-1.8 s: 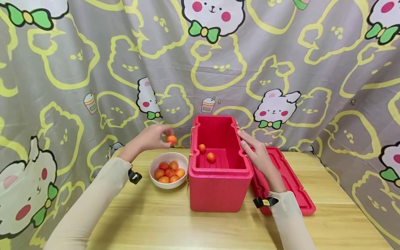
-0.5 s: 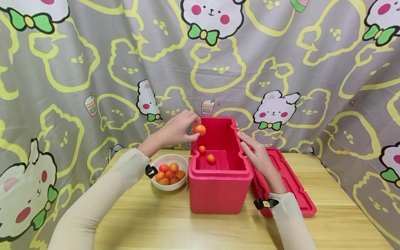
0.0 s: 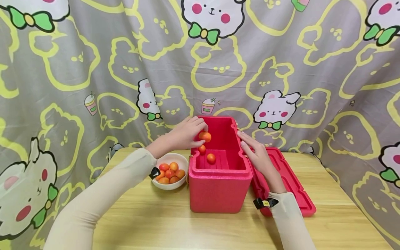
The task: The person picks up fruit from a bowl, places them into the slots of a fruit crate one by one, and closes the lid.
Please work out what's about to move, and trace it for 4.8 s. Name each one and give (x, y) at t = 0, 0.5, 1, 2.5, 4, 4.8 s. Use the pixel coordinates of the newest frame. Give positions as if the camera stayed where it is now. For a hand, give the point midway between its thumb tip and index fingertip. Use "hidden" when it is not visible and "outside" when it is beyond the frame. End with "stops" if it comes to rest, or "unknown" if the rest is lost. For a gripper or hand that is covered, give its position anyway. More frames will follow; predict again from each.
orange-red plum: (206, 137) (208, 138) (209, 141) (205, 167) stops
left hand: (205, 136) (207, 138) (209, 138) (186, 136) (181, 172) (182, 170)

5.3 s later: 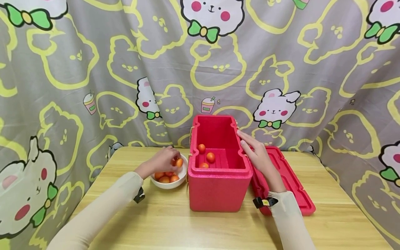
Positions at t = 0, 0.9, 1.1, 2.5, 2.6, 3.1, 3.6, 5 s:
yellow-orange plum: (179, 162) (175, 144) (176, 141) (197, 126) (199, 127) (206, 134) (207, 136) hidden
left hand: (179, 165) (175, 146) (176, 142) (196, 127) (199, 128) (206, 136) (207, 137) (199, 133)

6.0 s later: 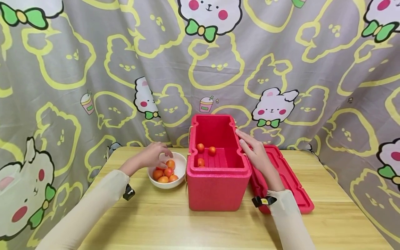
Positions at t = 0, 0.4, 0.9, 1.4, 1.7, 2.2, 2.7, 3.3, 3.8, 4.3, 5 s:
red and yellow plum: (169, 172) (169, 172) (171, 171) (172, 170) (172, 165) (171, 159) (171, 158) (170, 156) (170, 153) (172, 145) (182, 128)
left hand: (169, 164) (168, 171) (172, 174) (173, 173) (174, 168) (172, 161) (172, 161) (171, 158) (172, 155) (174, 147) (183, 128)

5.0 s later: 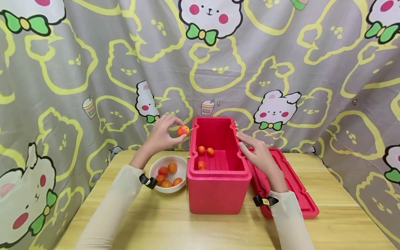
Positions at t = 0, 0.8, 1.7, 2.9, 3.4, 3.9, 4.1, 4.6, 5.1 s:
red and yellow plum: (183, 131) (203, 133) (223, 170) stops
left hand: (184, 131) (204, 133) (204, 132) (178, 159) (175, 166) (174, 169) stops

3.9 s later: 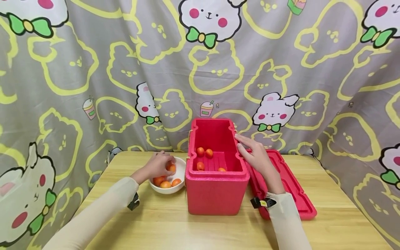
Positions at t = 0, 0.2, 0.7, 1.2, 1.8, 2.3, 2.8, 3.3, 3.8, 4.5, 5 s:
yellow-orange plum: (171, 169) (172, 170) (174, 171) (173, 170) (172, 167) (174, 160) (173, 150) (173, 147) (174, 138) (184, 131) (194, 131)
left hand: (174, 170) (174, 171) (175, 175) (175, 172) (173, 169) (175, 162) (173, 152) (174, 149) (175, 139) (186, 132) (195, 132)

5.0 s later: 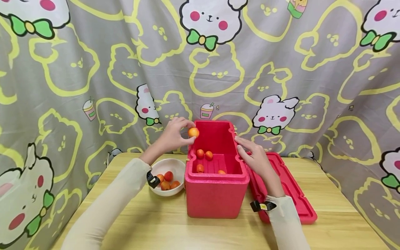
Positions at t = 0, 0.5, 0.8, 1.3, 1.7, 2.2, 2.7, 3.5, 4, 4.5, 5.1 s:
yellow-orange plum: (194, 133) (202, 137) (204, 139) (206, 142) (213, 171) stops
left hand: (195, 134) (203, 138) (205, 140) (207, 144) (207, 144) (200, 140) (187, 143) (173, 172) stops

